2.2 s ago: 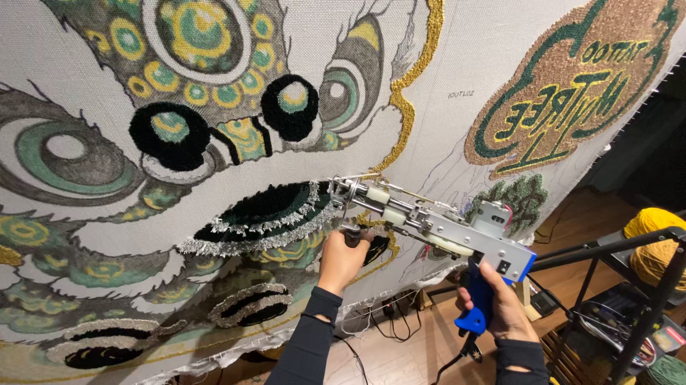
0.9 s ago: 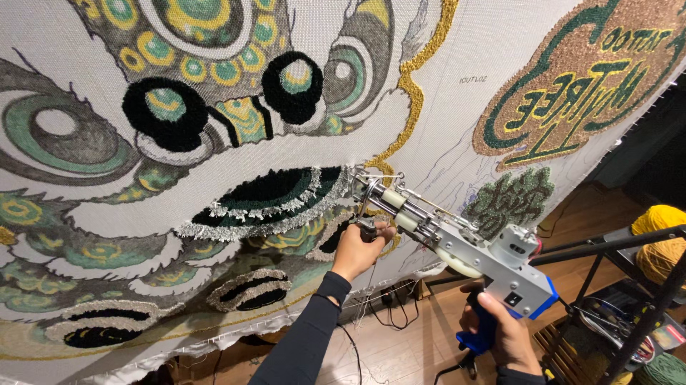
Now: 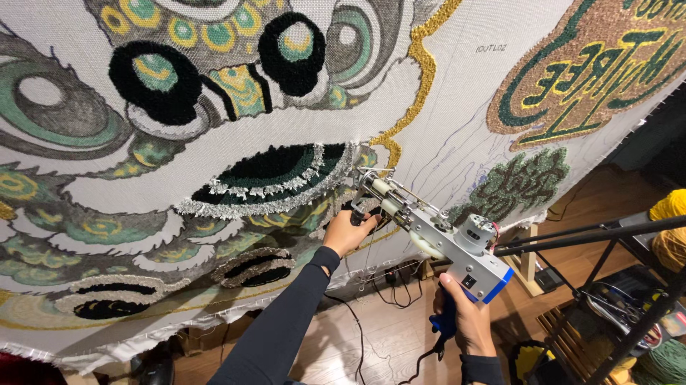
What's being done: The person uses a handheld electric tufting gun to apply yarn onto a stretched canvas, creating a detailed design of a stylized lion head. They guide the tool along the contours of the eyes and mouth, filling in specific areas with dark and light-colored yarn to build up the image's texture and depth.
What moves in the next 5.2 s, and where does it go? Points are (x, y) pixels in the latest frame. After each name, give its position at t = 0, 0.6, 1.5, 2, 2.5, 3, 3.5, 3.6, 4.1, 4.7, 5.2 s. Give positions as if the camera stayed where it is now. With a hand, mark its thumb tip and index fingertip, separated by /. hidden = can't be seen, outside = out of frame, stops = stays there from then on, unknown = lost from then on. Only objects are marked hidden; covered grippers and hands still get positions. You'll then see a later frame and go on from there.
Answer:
silver and blue tufting gun: (437, 238) (434, 234) (407, 225) (400, 219) (400, 214) (402, 212) (401, 208) (401, 208) (403, 214) (433, 211) (459, 222)
left hand: (378, 219)/(366, 225) (377, 214)/(365, 219) (342, 191)/(329, 197) (335, 188)/(325, 192) (334, 181)/(324, 189) (337, 178)/(327, 184) (336, 173)/(326, 177) (336, 173)/(326, 176) (340, 172)/(328, 177) (382, 192)/(380, 193) (396, 207)/(396, 208)
right hand: (444, 276)/(444, 282) (441, 269)/(440, 275) (399, 250)/(408, 247) (393, 251)/(399, 253) (393, 244)/(399, 245) (394, 240)/(399, 250) (394, 238)/(399, 244) (395, 238)/(399, 245) (395, 242)/(399, 252) (438, 250)/(437, 255) (469, 265)/(461, 259)

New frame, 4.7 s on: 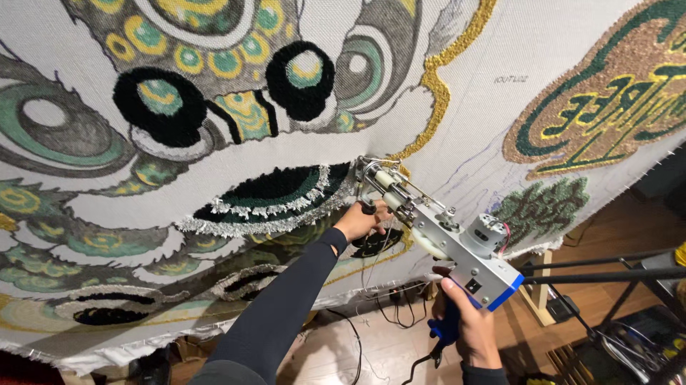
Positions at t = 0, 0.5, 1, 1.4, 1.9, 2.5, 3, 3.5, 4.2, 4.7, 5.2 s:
silver and blue tufting gun: (442, 238) (469, 253) (454, 263) (450, 261) (445, 258) (440, 253) (420, 243) (410, 238) (418, 231) (446, 239) (469, 254)
left hand: (390, 214)/(388, 214) (404, 230)/(404, 231) (394, 244)/(397, 245) (390, 242)/(390, 246) (390, 240)/(388, 240) (388, 236)/(383, 237) (365, 211)/(358, 218) (357, 199)/(348, 212) (362, 190)/(351, 205) (389, 213)/(391, 207) (407, 226)/(405, 227)
right hand: (445, 283)/(444, 287) (477, 302)/(469, 293) (460, 309)/(460, 314) (455, 306)/(454, 308) (449, 301)/(445, 301) (446, 295)/(437, 293) (414, 278)/(419, 281) (402, 269)/(404, 280) (410, 262)/(408, 269) (450, 285)/(453, 287) (478, 304)/(474, 306)

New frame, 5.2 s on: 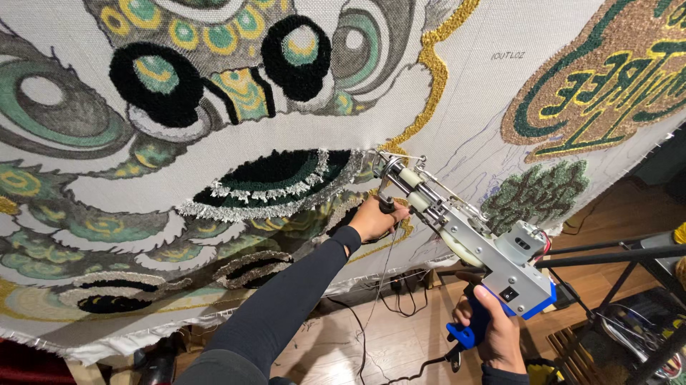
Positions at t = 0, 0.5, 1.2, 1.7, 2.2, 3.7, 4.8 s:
silver and blue tufting gun: (469, 241) (456, 246) (456, 248) (454, 244) (450, 242) (450, 240) (422, 220)
left hand: (407, 213)/(406, 215) (399, 226)/(395, 229) (399, 230)/(390, 233) (396, 228)/(389, 232) (394, 224)/(389, 227) (394, 222)/(385, 223) (373, 194)/(373, 196)
right hand: (479, 289)/(474, 292) (465, 292)/(466, 296) (465, 293)/(461, 291) (461, 288)/(451, 286) (456, 282)/(444, 279) (456, 280)/(444, 276) (417, 253)/(415, 260)

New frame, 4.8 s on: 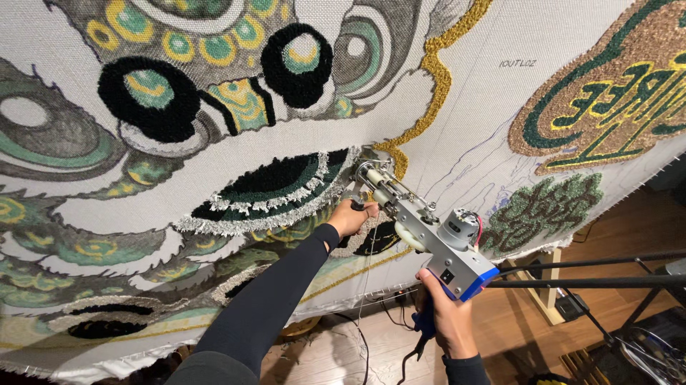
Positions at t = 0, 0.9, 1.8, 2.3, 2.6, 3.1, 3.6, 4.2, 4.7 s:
silver and blue tufting gun: (428, 236) (427, 228) (433, 226) (438, 228) (454, 234) (482, 256) (474, 266) (467, 263) (464, 260)
left hand: (376, 208)/(376, 209) (376, 196)/(374, 197) (378, 194)/(376, 196) (381, 197)/(380, 195) (394, 214)/(387, 194) (412, 224)/(411, 227) (406, 238)/(406, 237) (403, 241)/(401, 247) (399, 239)/(397, 245)
right hand: (423, 273)/(421, 279) (423, 263)/(419, 270) (429, 263)/(423, 270) (436, 266)/(427, 267) (464, 281)/(461, 278) (497, 312)/(497, 314) (490, 322)/(479, 314) (479, 315)/(461, 311) (473, 307)/(454, 305)

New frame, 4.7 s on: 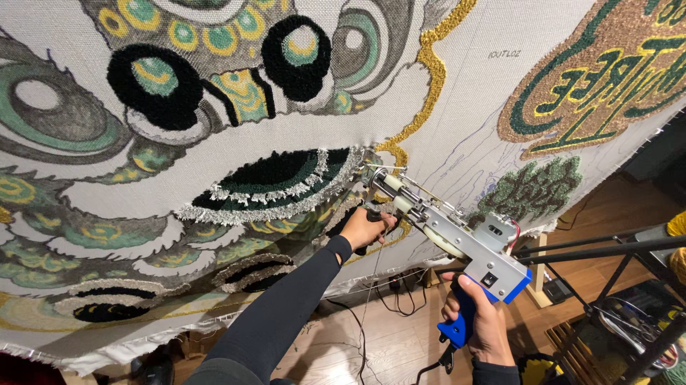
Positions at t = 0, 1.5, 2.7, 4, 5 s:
silver and blue tufting gun: (453, 236) (417, 213) (451, 218) (459, 235) (438, 220)
left hand: (392, 221)/(390, 227) (366, 186)/(363, 193) (388, 198)/(389, 191) (397, 216)/(397, 215) (388, 203)/(384, 201)
right hand: (462, 278)/(445, 277) (415, 246)/(412, 254) (461, 261)/(452, 257) (471, 279)/(453, 276) (444, 258)/(433, 259)

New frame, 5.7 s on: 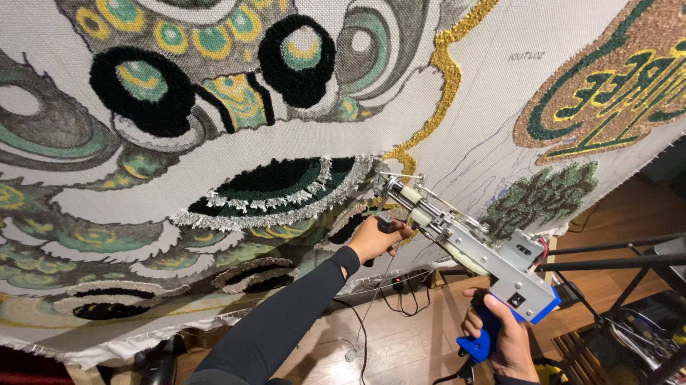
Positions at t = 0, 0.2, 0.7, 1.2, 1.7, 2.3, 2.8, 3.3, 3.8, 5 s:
silver and blue tufting gun: (475, 250) (474, 252) (463, 241) (454, 234) (438, 225) (430, 218) (424, 218) (425, 216) (429, 214) (466, 222)
left hand: (407, 233)/(404, 234) (404, 230)/(402, 235) (399, 224)/(393, 229) (394, 215)/(390, 219) (387, 204)/(386, 208) (381, 201)/(378, 203) (372, 189)/(371, 192) (373, 184)/(372, 189) (378, 180)/(377, 184) (401, 204)/(397, 188)
right hand: (490, 298)/(467, 294) (487, 300)/(465, 294) (477, 289)/(455, 285) (463, 278)/(446, 277) (434, 263)/(426, 264) (426, 255)/(420, 254) (420, 253)/(416, 262) (420, 252)/(414, 259) (425, 251)/(418, 254) (482, 271)/(459, 270)

